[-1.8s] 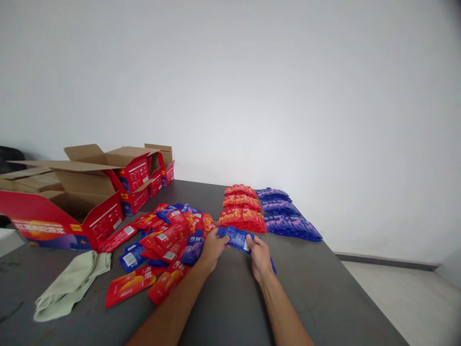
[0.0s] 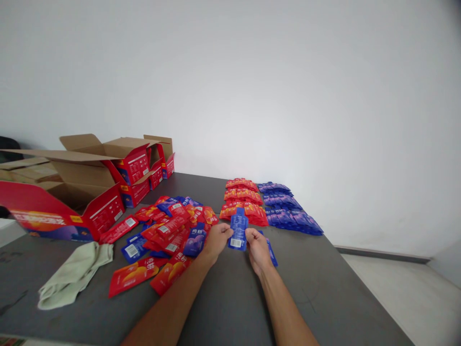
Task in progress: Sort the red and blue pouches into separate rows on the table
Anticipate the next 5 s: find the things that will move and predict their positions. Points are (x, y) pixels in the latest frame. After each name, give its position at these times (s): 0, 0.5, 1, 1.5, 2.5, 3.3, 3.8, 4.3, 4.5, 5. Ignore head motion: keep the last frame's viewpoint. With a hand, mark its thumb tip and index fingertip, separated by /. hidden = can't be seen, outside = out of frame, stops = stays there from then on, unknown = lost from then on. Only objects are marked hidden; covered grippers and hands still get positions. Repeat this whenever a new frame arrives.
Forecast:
blue pouch: (238, 231) (238, 226) (246, 243) (263, 250) stops
blue pouch: (195, 240) (195, 240) (195, 240) (195, 240) (195, 240) (210, 237) (223, 245) (230, 241) (232, 238) (230, 233)
left hand: (233, 230)/(233, 233) (242, 236)/(242, 234) (246, 241)/(239, 234) (256, 246)/(258, 250) (232, 250)/(236, 244) (208, 234)/(206, 224) (227, 226)/(223, 233) (231, 232)/(229, 233) (233, 251)/(229, 243) (229, 236)/(227, 240)
right hand: (246, 230)/(244, 235) (239, 235)/(235, 235) (270, 264)/(261, 244) (264, 268)/(264, 245) (246, 259)/(247, 243) (219, 243)/(215, 242) (228, 247)/(232, 244) (235, 237)/(239, 248) (238, 237)/(239, 246) (234, 246)/(236, 245)

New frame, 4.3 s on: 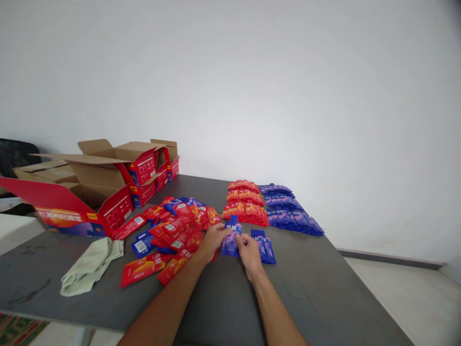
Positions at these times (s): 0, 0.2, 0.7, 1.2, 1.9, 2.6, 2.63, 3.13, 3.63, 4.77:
blue pouch: (231, 238) (233, 236) (231, 231) (233, 234) (251, 246) (256, 246) (256, 247) (259, 248) (257, 251) (257, 251)
blue pouch: (143, 246) (143, 246) (143, 246) (143, 246) (143, 246) (143, 246) (143, 246) (143, 246) (143, 246) (145, 230)
left hand: (232, 230)/(231, 231) (234, 248)/(231, 240) (231, 234)/(228, 237) (233, 233)/(230, 239) (247, 247)/(247, 247) (265, 266)/(268, 255) (265, 266)/(268, 255) (267, 270)/(270, 254) (218, 256)/(222, 249) (140, 238)/(141, 224)
right hand: (236, 234)/(239, 245) (239, 234)/(240, 243) (235, 243)/(237, 243) (242, 246)/(241, 237) (261, 263)/(260, 246) (277, 269)/(269, 251) (277, 269)/(270, 251) (275, 271)/(267, 250) (227, 252)/(220, 247) (164, 253)/(164, 233)

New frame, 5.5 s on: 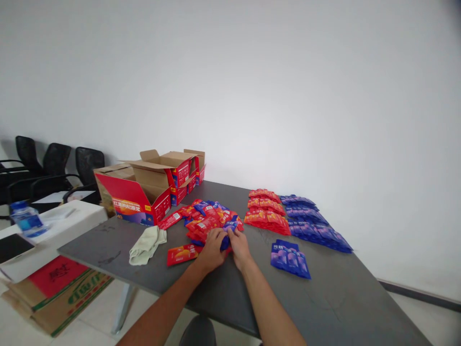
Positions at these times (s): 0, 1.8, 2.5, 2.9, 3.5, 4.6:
blue pouch: (228, 237) (269, 248) (281, 256) (282, 257) (278, 256) hidden
blue pouch: hidden (242, 251) (242, 251) (242, 251) (243, 254) (268, 253)
right hand: (228, 228)/(225, 231) (284, 255)/(280, 246) (291, 272)/(286, 256) (294, 273)/(289, 257) (259, 260)/(255, 261) (275, 267)/(272, 254)

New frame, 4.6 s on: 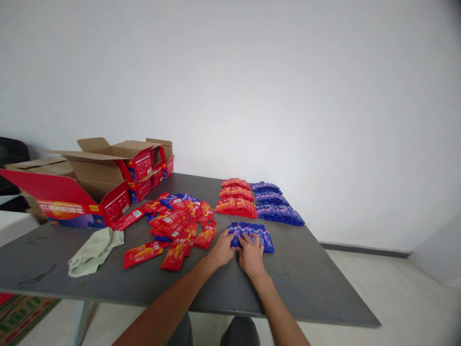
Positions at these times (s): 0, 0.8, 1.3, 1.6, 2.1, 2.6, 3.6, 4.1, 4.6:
blue pouch: hidden hidden hidden hidden hidden (175, 228) (195, 224) (210, 227) (211, 234)
left hand: (234, 248)/(238, 236) (246, 249)/(249, 239) (225, 242)/(228, 232) (187, 234)/(190, 230) (163, 236)/(155, 231) (164, 229)/(163, 215) (178, 222)/(175, 218) (198, 219)/(197, 225) unknown
right hand: (241, 248)/(238, 237) (253, 251)/(246, 238) (233, 244)/(230, 232) (203, 240)/(199, 232) (171, 245)/(166, 236) (174, 234)/(173, 225) (203, 222)/(201, 225) (216, 229)/(215, 229) (218, 246)/(216, 230)

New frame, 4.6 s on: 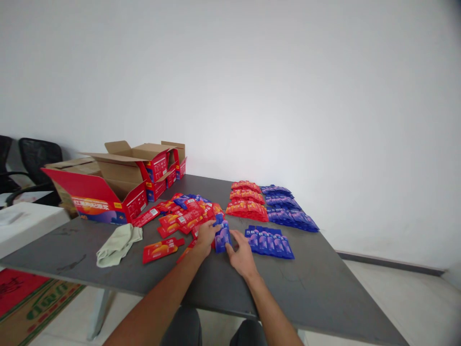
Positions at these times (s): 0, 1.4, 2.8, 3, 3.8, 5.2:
blue pouch: (222, 235) (244, 238) (246, 234) stops
blue pouch: hidden hidden (193, 195) (195, 196) (192, 188) (225, 246)
blue pouch: hidden hidden (188, 198) (188, 199) (179, 192) hidden
right hand: (230, 247)/(228, 232) (251, 253)/(247, 239) (199, 199)/(199, 193) (198, 200)/(199, 195) (194, 189)/(194, 186) (223, 246)/(223, 251)

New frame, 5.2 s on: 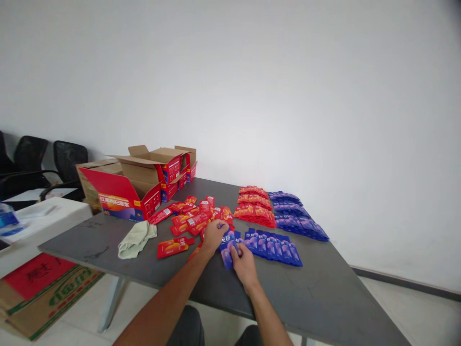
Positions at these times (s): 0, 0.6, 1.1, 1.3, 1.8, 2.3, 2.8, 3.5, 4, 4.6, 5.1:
blue pouch: (234, 246) (245, 243) (264, 242) (275, 243) (286, 246) (284, 245) (283, 248) (283, 248) (283, 248) hidden hidden
blue pouch: (227, 257) (227, 257) (227, 257) (227, 257) (227, 257) (227, 257) (235, 243) (232, 248) (241, 242) (264, 242) (272, 246)
left hand: (227, 225)/(227, 227) (247, 240)/(241, 238) (263, 249)/(257, 235) (273, 258)/(275, 243) (286, 256)/(288, 253) (274, 255)/(275, 241) (235, 250)/(236, 243) (233, 244)/(233, 235) (241, 240)/(240, 234) (265, 241)/(263, 234) (273, 244)/(275, 242)
right hand: (233, 246)/(232, 252) (249, 247)/(247, 250) (273, 249)/(271, 247) (285, 250)/(281, 246) (293, 262)/(290, 249) (287, 253)/(285, 243) (245, 253)/(240, 249) (239, 259)/(235, 248) (250, 243)/(250, 241) (287, 255)/(282, 245) (292, 259)/(284, 248)

